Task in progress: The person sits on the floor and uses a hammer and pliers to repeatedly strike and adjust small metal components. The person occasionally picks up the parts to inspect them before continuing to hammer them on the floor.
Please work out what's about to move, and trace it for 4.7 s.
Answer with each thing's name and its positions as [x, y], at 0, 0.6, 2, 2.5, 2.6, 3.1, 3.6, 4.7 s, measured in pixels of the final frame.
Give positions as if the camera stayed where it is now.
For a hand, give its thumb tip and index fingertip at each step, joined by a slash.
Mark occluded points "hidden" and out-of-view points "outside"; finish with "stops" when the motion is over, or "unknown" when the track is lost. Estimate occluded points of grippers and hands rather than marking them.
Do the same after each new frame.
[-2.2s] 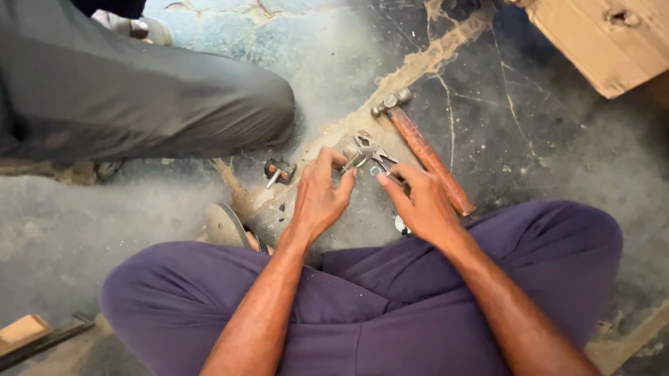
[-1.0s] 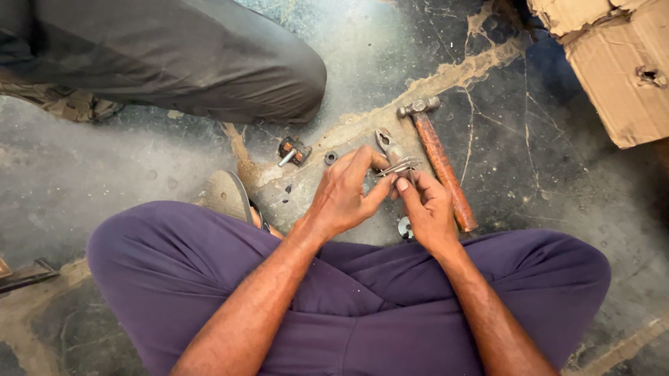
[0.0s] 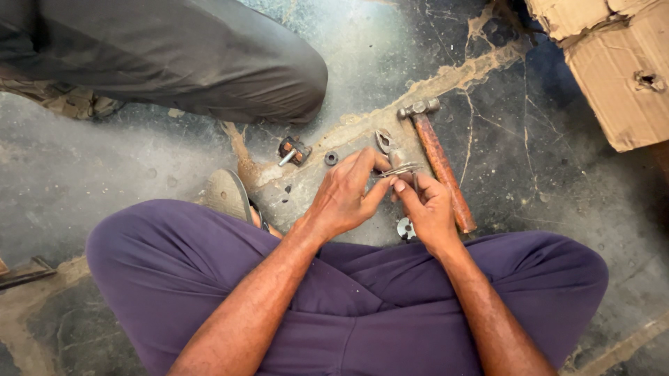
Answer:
ball-peen hammer with wooden handle: [439, 162] [439, 162] [439, 162] [439, 162] [435, 154] [465, 161] [459, 227] [473, 213]
square metal bracket: [397, 170] [377, 172] [371, 178] hidden hidden hidden hidden hidden
thin metal rod punch: [415, 182] [434, 167] [395, 182] [386, 177] stops
left hand: [388, 180]/[383, 167] [358, 181]/[360, 167] [366, 190]/[368, 169] [369, 183]/[369, 175] [369, 182]/[368, 175] [375, 181]/[376, 176] stops
right hand: [399, 185]/[392, 184] [424, 174]/[423, 167] [387, 187]/[388, 175] [436, 158]/[452, 139] [427, 171]/[447, 153] [462, 190]/[467, 167] [459, 258]/[481, 220] [462, 243]/[497, 207]

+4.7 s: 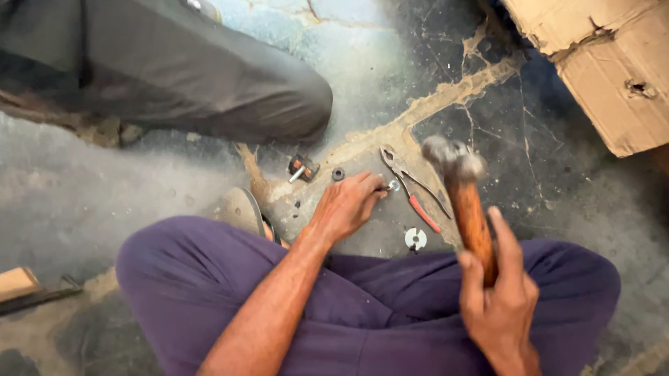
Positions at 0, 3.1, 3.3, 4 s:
ball-peen hammer with wooden handle: [470, 217] [451, 171] stops
square metal bracket: hidden [404, 174] [401, 185] [386, 192]
thin metal rod punch: [385, 188] [332, 188] stops
left hand: [381, 197]/[381, 189] [420, 160]/[423, 152] [406, 175]/[412, 169] [364, 182]/[380, 178]
right hand: [467, 250]/[500, 213] [384, 170]/[406, 150] [386, 196]/[406, 174] [381, 211]/[412, 178]

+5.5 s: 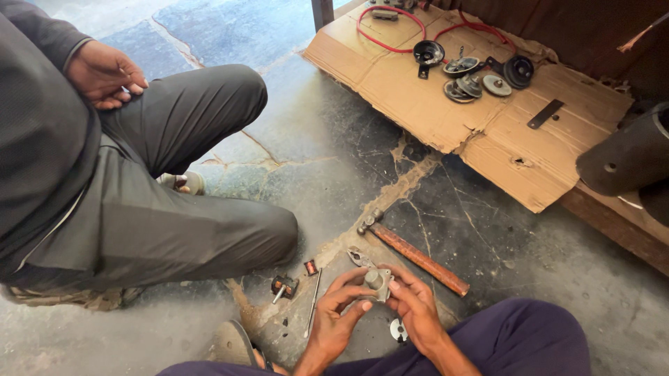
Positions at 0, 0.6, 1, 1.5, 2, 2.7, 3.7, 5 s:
square metal bracket: [375, 283] [378, 285] [374, 289] [372, 298] [369, 295] [351, 295] [348, 308] [373, 290]
left hand: [371, 306]/[374, 295] [374, 308]/[371, 294] [381, 315]/[363, 280] [383, 321]/[368, 284] [378, 316]/[363, 278] [336, 277]/[355, 286] [327, 283]/[346, 288] [379, 311]/[358, 262]
right hand: [395, 283]/[381, 267] [395, 282]/[388, 267] [390, 284]/[385, 271] [391, 287]/[377, 276] [390, 286]/[370, 279] [357, 323]/[364, 281] [353, 336]/[357, 296] [394, 297]/[376, 294]

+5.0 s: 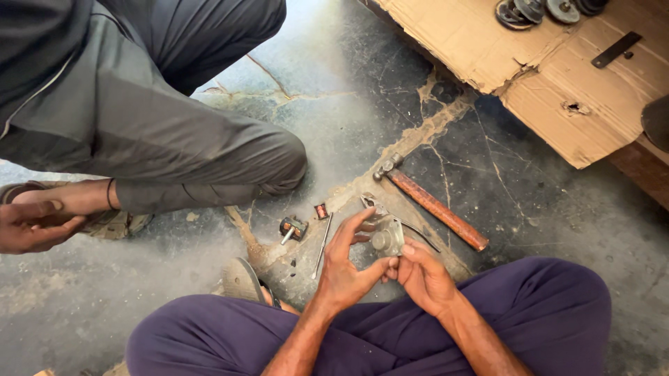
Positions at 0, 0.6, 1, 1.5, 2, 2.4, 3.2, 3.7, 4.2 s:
square metal bracket: [386, 238] [367, 237] [345, 247] [361, 255] [349, 252] [349, 252] [350, 251] [338, 244] [345, 247]
thin metal rod punch: [322, 245] [322, 245] [322, 245] [322, 245] [322, 245] [346, 235] [459, 215] [401, 271] hidden
left hand: [390, 259]/[373, 208] [361, 244]/[354, 215] [337, 259]/[332, 223] [351, 266]/[358, 227] [325, 243]/[324, 224] [312, 257]/[300, 236] [355, 259]/[344, 232] [339, 253]/[337, 235] [346, 258]/[346, 244]
right hand: [405, 246]/[386, 242] [371, 259]/[377, 233] [387, 261]/[390, 246] [392, 271]/[399, 262] [397, 254]/[407, 252] [385, 252]/[390, 241] [417, 215]/[403, 234] [366, 291]/[367, 279] [386, 243]/[392, 235]

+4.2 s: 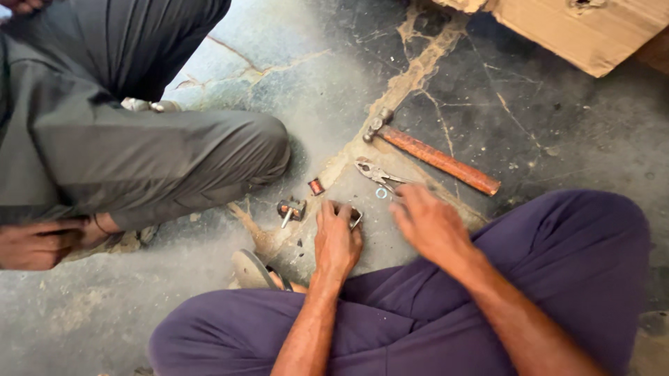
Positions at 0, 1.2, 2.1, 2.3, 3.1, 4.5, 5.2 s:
ball-peen hammer with wooden handle: [436, 158] [436, 158] [436, 158] [436, 158] [424, 157] [418, 245] [444, 232]
square metal bracket: [354, 217] [353, 221] [367, 220] [368, 210] [345, 218] hidden hidden
thin metal rod punch: hidden [374, 216] [357, 230] [355, 227] [369, 207] [330, 232] [322, 237]
left hand: [357, 228]/[355, 214] [354, 229]/[353, 215] [372, 222]/[368, 210] [369, 224]/[369, 215] [347, 219]/[349, 215] [371, 216]/[371, 210] [374, 218]/[368, 214]
right hand: [392, 207]/[398, 197] [367, 224]/[366, 218] [384, 225]/[374, 214] [377, 227]/[372, 201] [400, 175]/[411, 142] [423, 276]/[425, 225] [449, 268]/[456, 210]

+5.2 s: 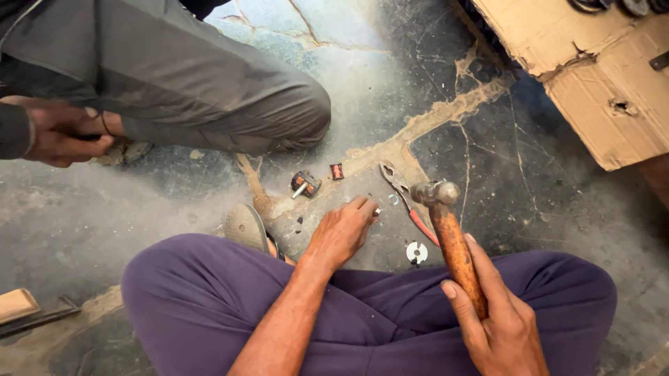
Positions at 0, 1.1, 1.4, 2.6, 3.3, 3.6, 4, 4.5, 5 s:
ball-peen hammer with wooden handle: [456, 251] [437, 253] [403, 258] [415, 255] [435, 259] [439, 258] [417, 257] [441, 254] [429, 262]
right hand: [448, 285]/[472, 235] [438, 293]/[460, 244] [412, 295]/[422, 247] [419, 291]/[433, 245] [435, 297]/[455, 250] [438, 295]/[457, 248] [420, 294]/[435, 247] [439, 288]/[458, 242] [431, 299]/[448, 250]

